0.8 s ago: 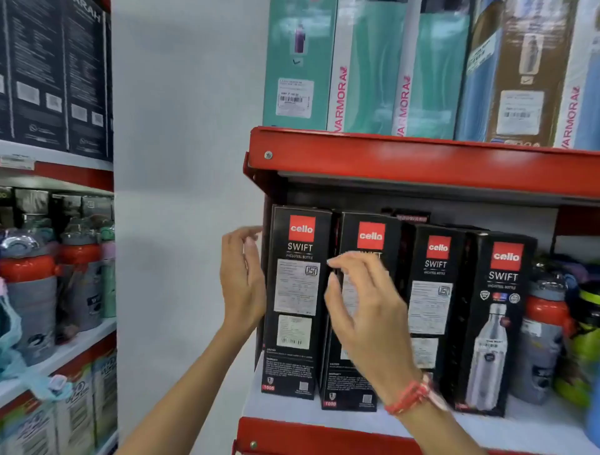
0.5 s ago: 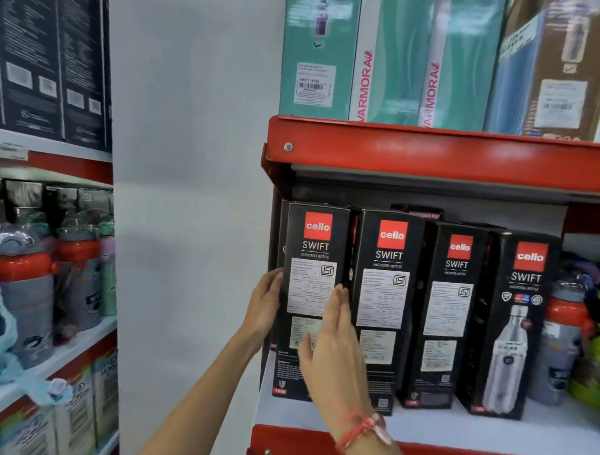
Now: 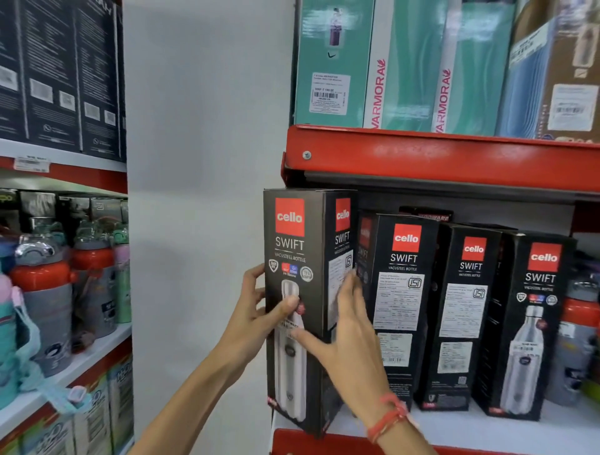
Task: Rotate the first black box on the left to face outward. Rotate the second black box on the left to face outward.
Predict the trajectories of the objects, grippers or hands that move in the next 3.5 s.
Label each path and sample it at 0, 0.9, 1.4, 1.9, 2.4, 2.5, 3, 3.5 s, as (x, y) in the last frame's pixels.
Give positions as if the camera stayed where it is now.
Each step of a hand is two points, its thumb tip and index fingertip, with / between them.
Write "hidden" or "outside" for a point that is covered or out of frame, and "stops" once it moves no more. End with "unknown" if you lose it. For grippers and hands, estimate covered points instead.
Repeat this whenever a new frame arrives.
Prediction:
black Cello Swift bottle box: (396, 311) (396, 311) (401, 321) (410, 323) (394, 308) stops
black Cello Swift bottle box: (457, 317) (457, 317) (457, 317) (457, 317) (457, 317) (457, 317) (461, 317) (497, 329)
left hand: (294, 297)/(280, 267) (317, 301)/(299, 280) (334, 295)/(310, 266) (397, 340)/(381, 292) (371, 317)/(361, 278) (367, 315)/(352, 279) (375, 323)/(363, 285) (502, 370)/(441, 292)
right hand: (288, 325)/(353, 260) (336, 309)/(356, 262) (366, 322)/(444, 283) (425, 350)/(454, 264) (411, 318)/(428, 255) (409, 316)/(425, 257) (427, 326)/(487, 281) (516, 362)/(555, 279)

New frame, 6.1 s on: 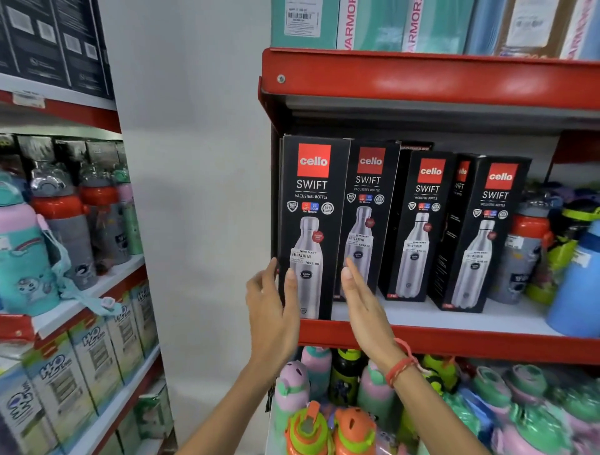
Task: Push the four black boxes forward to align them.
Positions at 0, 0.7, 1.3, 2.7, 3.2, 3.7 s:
black Cello Swift bottle box: (364, 223) (364, 224) (382, 230) stops
black Cello Swift bottle box: (419, 227) (419, 227) (419, 227) (431, 235) (446, 241) (447, 240)
left hand: (290, 269)/(279, 252) (371, 255)/(338, 256) (367, 276)/(345, 279) (439, 266)/(410, 267) (460, 284)/(415, 285) (523, 275)/(484, 258)
right hand: (346, 270)/(347, 250) (392, 257)/(382, 257) (420, 280)/(397, 281) (465, 274)/(442, 271) (489, 291)/(453, 288) (515, 276)/(505, 266)

